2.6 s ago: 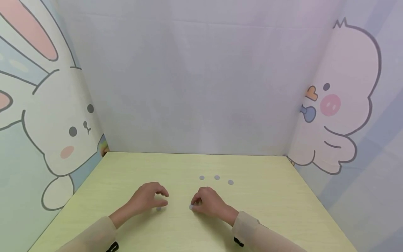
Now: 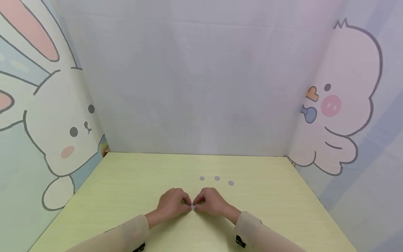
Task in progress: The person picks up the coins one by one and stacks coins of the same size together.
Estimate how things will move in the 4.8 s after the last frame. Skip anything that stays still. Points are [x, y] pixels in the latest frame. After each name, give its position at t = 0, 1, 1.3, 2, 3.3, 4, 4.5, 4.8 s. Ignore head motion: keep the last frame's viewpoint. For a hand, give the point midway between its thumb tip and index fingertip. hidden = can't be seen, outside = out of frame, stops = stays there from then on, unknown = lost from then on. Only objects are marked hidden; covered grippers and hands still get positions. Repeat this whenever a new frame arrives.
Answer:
right hand: [194, 210] [206, 183] [205, 181] [204, 180] [202, 180] [203, 178] [206, 179] [206, 186]

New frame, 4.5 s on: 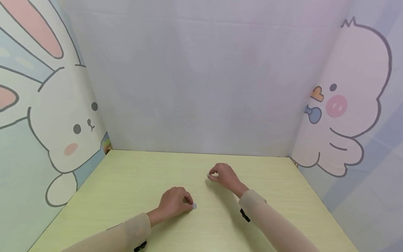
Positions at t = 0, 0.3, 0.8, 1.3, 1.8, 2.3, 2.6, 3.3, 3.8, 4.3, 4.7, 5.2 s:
small silver coin: [208, 176] [209, 183] [208, 192] [205, 199] [202, 202] [198, 204] [196, 205] stops
right hand: [208, 178] [209, 185] [208, 195] [206, 202] [202, 206] [200, 207] [198, 207] stops

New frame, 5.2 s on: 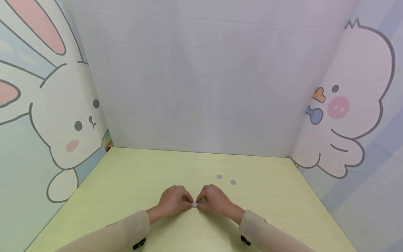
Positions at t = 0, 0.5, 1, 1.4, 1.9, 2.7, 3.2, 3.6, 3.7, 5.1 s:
right hand: [197, 208] [196, 208] [196, 208] [195, 208] [195, 208] [198, 206] [203, 204] [211, 193] [215, 187] [221, 179]

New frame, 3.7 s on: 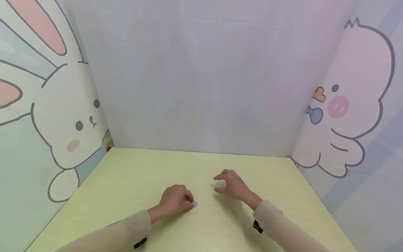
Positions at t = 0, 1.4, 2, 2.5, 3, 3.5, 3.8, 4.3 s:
silver coin: hidden [219, 176] [219, 176] [219, 178] [219, 180] [218, 183] [217, 186] [216, 191]
right hand: [215, 187] [221, 178] [221, 179] [220, 180] [219, 182] [219, 186] [218, 189] [218, 195]

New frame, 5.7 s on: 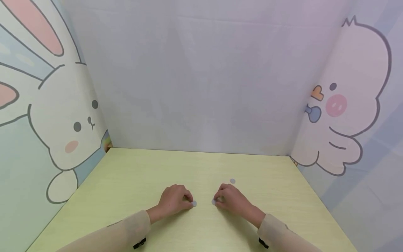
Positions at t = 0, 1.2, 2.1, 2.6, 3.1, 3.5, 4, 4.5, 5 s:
left hand: [192, 208] [192, 208] [192, 208] [193, 207] [199, 204] [206, 205] [210, 206] [213, 205] [214, 205]

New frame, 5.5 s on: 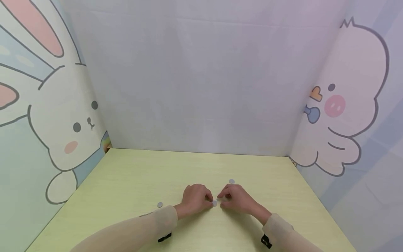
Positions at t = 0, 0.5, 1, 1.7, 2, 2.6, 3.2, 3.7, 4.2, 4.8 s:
silver coin: [232, 181] [232, 181] [232, 181] [232, 181] [231, 182] [231, 181] [231, 182] [230, 184] [227, 189] [222, 198]
right hand: [221, 203] [234, 187] [236, 184] [233, 183] [233, 183] [232, 184] [233, 184] [231, 187] [229, 191] [224, 200]

